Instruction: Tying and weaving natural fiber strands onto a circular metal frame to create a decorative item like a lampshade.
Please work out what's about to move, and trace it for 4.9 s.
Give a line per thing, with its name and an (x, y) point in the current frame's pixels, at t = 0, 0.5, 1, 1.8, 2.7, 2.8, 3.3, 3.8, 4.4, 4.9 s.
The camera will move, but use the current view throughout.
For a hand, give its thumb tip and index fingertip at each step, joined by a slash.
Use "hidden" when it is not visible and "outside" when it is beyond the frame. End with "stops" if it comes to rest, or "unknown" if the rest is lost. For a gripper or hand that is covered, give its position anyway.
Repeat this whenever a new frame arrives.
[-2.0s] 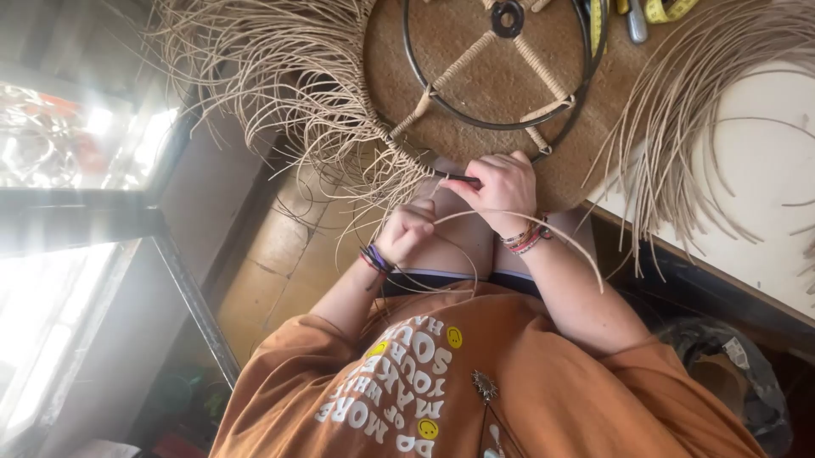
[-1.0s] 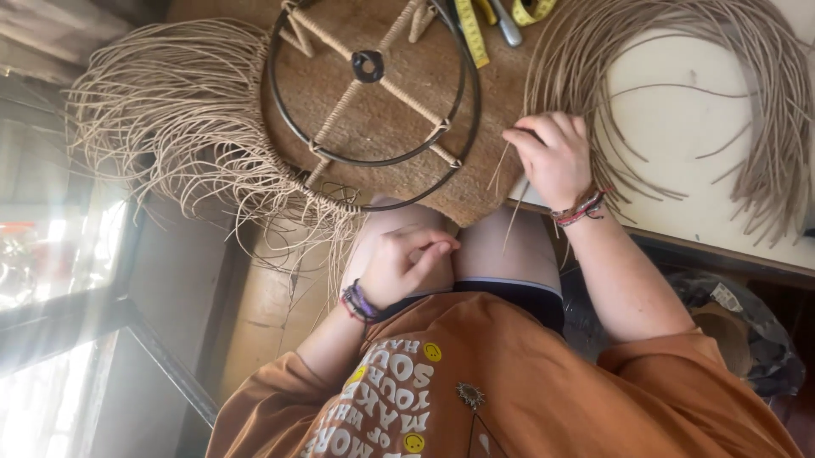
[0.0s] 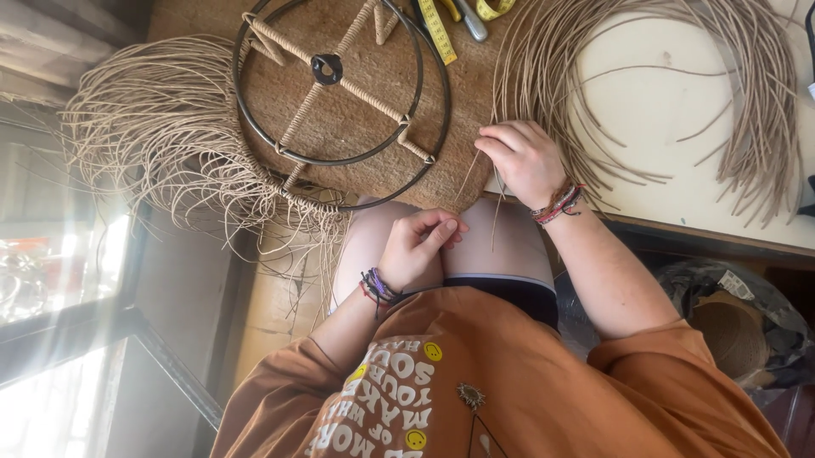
tan fiber strand: (493, 121) (490, 202) (496, 237) (470, 279) (454, 270) (452, 270) (382, 237) (373, 226) (419, 246) (409, 281)
left hand: (454, 220)/(464, 230) (441, 185)/(469, 178) (433, 162)/(444, 140) (427, 223)/(457, 217) (400, 216)/(424, 196) (402, 215)/(427, 198) (237, 187)/(255, 184) (221, 192)/(233, 187) (380, 243)/(357, 204) (401, 246)/(401, 248)
right hand: (484, 140)/(479, 143) (487, 193)/(476, 204) (546, 193)/(534, 202) (442, 253)/(444, 276) (439, 246)/(429, 249) (435, 246)/(428, 256) (496, 243)/(481, 252) (483, 256)/(487, 267) (387, 195)/(377, 188) (418, 227)/(410, 220)

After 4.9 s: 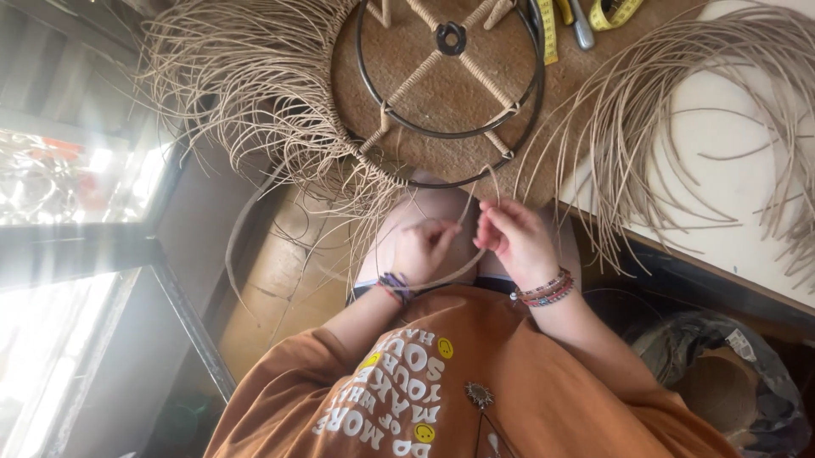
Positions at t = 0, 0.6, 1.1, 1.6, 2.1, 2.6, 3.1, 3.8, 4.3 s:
tan fiber strand: (465, 265) (475, 187) (473, 197) (462, 195) (439, 195) (436, 187) (432, 207) (384, 225) (346, 199)
left hand: (460, 229)/(458, 231) (464, 163)/(450, 131) (354, 205)/(363, 152) (451, 223)/(454, 217) (432, 198)/(453, 196) (354, 123)/(368, 158) (382, 193)/(399, 229) (384, 214)/(377, 242) (359, 215)/(355, 216)
right hand: (488, 212)/(480, 204) (485, 193)/(482, 187) (480, 189)/(471, 194) (467, 195)/(459, 198) (452, 202)/(445, 199) (452, 201)/(464, 217) (432, 227)/(435, 240) (405, 188)/(431, 183) (402, 185)/(418, 183)

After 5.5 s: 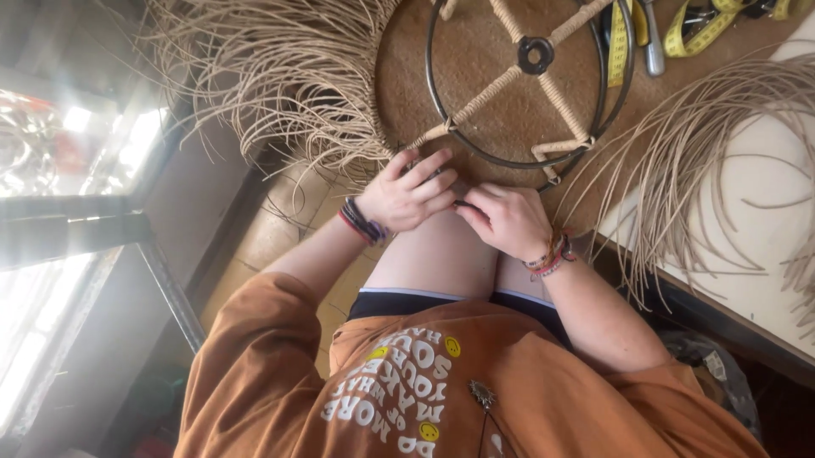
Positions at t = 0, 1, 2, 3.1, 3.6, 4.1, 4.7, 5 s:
tan fiber strand: hidden hidden (648, 166) (615, 278) (606, 329) (578, 275) (585, 265) (552, 274)
left hand: (457, 206)/(453, 192) (400, 160)/(378, 134) (595, 192)/(618, 202) (613, 140)/(654, 151) (620, 240)/(640, 240) (549, 171)/(565, 170) (534, 162)/(550, 161) (484, 183)/(506, 196)
right hand: (462, 208)/(470, 207) (413, 186)/(428, 182) (641, 171)/(632, 166) (686, 319)/(665, 321) (622, 330)/(602, 334) (584, 333)/(574, 333) (599, 310)/(590, 328) (593, 316)/(579, 320)

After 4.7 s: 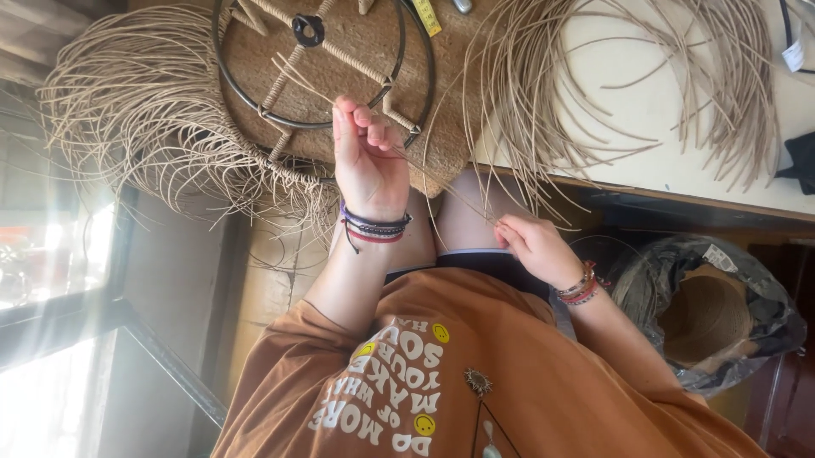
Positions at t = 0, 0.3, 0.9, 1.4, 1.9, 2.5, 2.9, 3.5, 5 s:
tan fiber strand: (446, 188) (441, 211) (397, 207) (387, 194) (405, 238) (380, 170) (373, 177) (366, 175) (348, 205)
left hand: (335, 113)/(346, 107) (302, 146)/(311, 147) (370, 203)/(343, 168) (369, 200)/(343, 166) (399, 233)/(398, 235) (362, 143)/(347, 125) (362, 208)/(353, 174) (352, 193)/(349, 169) (288, 208)/(319, 239)
right hand: (499, 228)/(501, 248) (487, 234)/(482, 244) (365, 160)/(350, 157) (362, 153)/(363, 142) (393, 195)/(381, 193) (389, 173)/(384, 169) (388, 180)/(383, 184) (383, 181)/(371, 177) (367, 226)/(384, 239)

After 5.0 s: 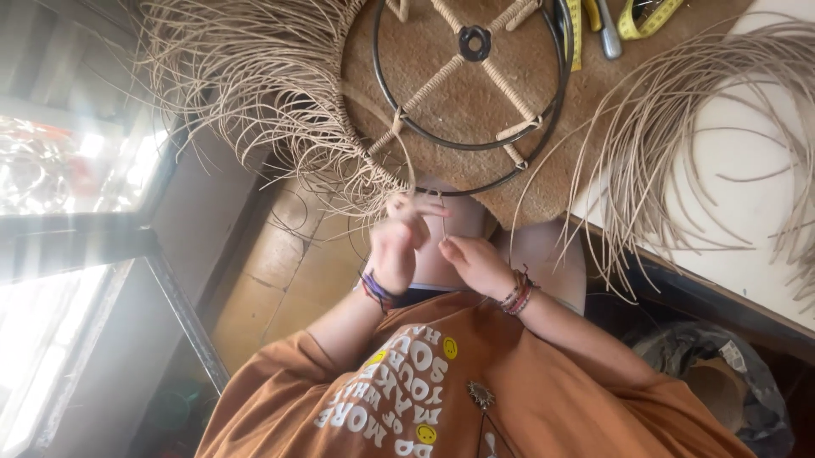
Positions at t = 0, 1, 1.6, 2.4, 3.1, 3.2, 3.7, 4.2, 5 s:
round metal lampshade frame with fiber fringe: (460, 67) (452, 51) stops
tan fiber strand: (439, 223) (380, 210) hidden hidden hidden hidden hidden hidden hidden
tan fiber strand: hidden hidden (566, 146) (594, 236) (508, 307) (504, 320) (544, 293) (522, 254) (512, 266)
left hand: (400, 222)/(414, 257) (372, 205)/(358, 229) (466, 222)/(475, 218) (593, 181)/(621, 182) (391, 210)/(407, 231) (413, 214)/(432, 219) (544, 248)/(561, 229) (473, 196)/(495, 192) (405, 178)/(426, 167)
right hand: (442, 243)/(451, 258) (398, 184)/(436, 194) (537, 212)/(531, 202) (672, 254)/(636, 260) (715, 248)/(685, 247) (669, 254)/(639, 267) (547, 300)/(531, 316) (566, 295)/(544, 306) (548, 289)/(544, 298)

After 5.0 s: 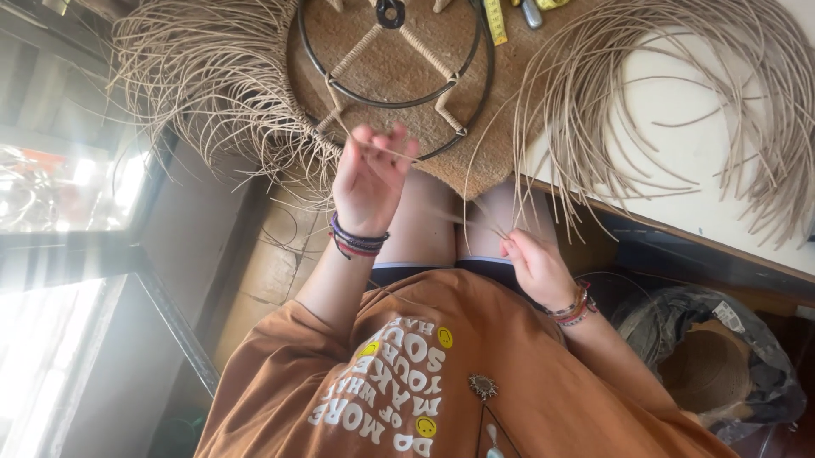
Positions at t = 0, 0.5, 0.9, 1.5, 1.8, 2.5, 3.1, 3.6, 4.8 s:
tan fiber strand: (465, 221) (459, 252) (426, 263) (429, 165) (423, 171) (408, 171) (405, 169) (375, 209) hidden
left hand: (350, 144)/(366, 129) (398, 202)/(393, 164) (414, 199)/(410, 205) (423, 139)/(410, 119) (395, 179)/(398, 150) (341, 113)/(352, 153) (327, 116)/(345, 153) (364, 193)/(364, 223) (409, 192)/(417, 194)
right hand: (506, 244)/(505, 255) (413, 151)/(408, 140) (446, 181)/(431, 173) (433, 171)/(431, 167) (429, 176)/(424, 178) (416, 178)/(428, 192) (420, 184)/(426, 197) (399, 167)/(386, 149) (473, 135)/(468, 133)

